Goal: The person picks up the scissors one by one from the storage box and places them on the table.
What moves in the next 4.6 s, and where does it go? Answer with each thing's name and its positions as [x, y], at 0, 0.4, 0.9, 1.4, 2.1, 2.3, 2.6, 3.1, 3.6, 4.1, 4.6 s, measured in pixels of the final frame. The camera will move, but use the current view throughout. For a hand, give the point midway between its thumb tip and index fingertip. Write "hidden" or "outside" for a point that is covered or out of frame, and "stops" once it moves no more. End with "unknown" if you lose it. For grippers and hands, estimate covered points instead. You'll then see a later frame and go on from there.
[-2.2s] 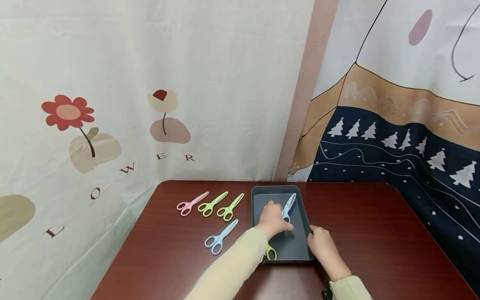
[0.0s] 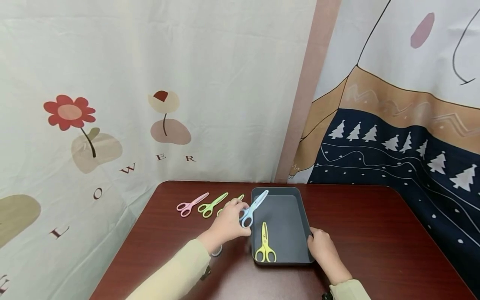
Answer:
light blue scissors: [253, 208] [240, 213] [231, 215] [221, 219] [204, 227] [201, 230] stops
left hand: [242, 220] [230, 224] [220, 226] [209, 231] [192, 239] [188, 241] [185, 243] [184, 244] [185, 243] [185, 242] [187, 240]

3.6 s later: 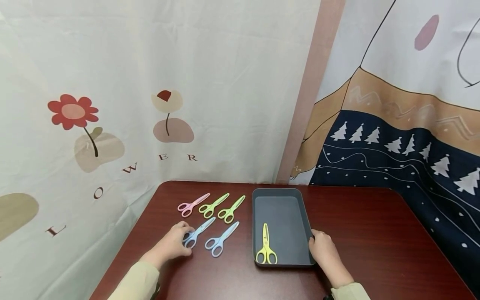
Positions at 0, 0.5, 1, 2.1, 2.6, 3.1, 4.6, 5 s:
yellow scissors: [266, 246] [266, 246] [266, 246] [266, 246] [266, 246] [266, 246] [276, 239] [279, 239]
left hand: [185, 243] [186, 243] [187, 240] [231, 221] [259, 230] [267, 238] [266, 253] [269, 253]

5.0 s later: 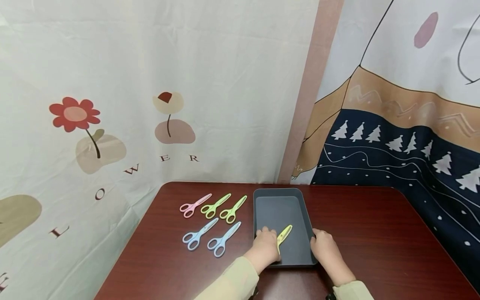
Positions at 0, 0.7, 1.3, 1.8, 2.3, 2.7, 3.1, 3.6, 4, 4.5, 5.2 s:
yellow scissors: [281, 238] [283, 240] [281, 231] [278, 226] [271, 222] [256, 217] [245, 213] [232, 212] [224, 213] [208, 214] [195, 217]
left hand: [271, 253] [274, 253] [273, 242] [269, 236] [261, 232] [248, 228] [237, 223] [223, 223] [215, 224] [199, 224] [185, 227]

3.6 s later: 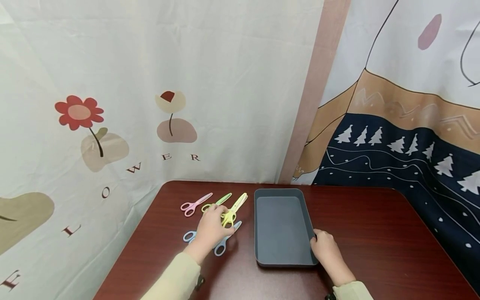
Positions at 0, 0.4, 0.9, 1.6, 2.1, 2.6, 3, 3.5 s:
yellow scissors: [233, 211] [225, 212] [209, 213] [196, 216] [185, 219] [179, 223] [180, 226] [179, 229]
left hand: [224, 222] [216, 223] [200, 223] [186, 226] [175, 229] [168, 233] [168, 236] [168, 239]

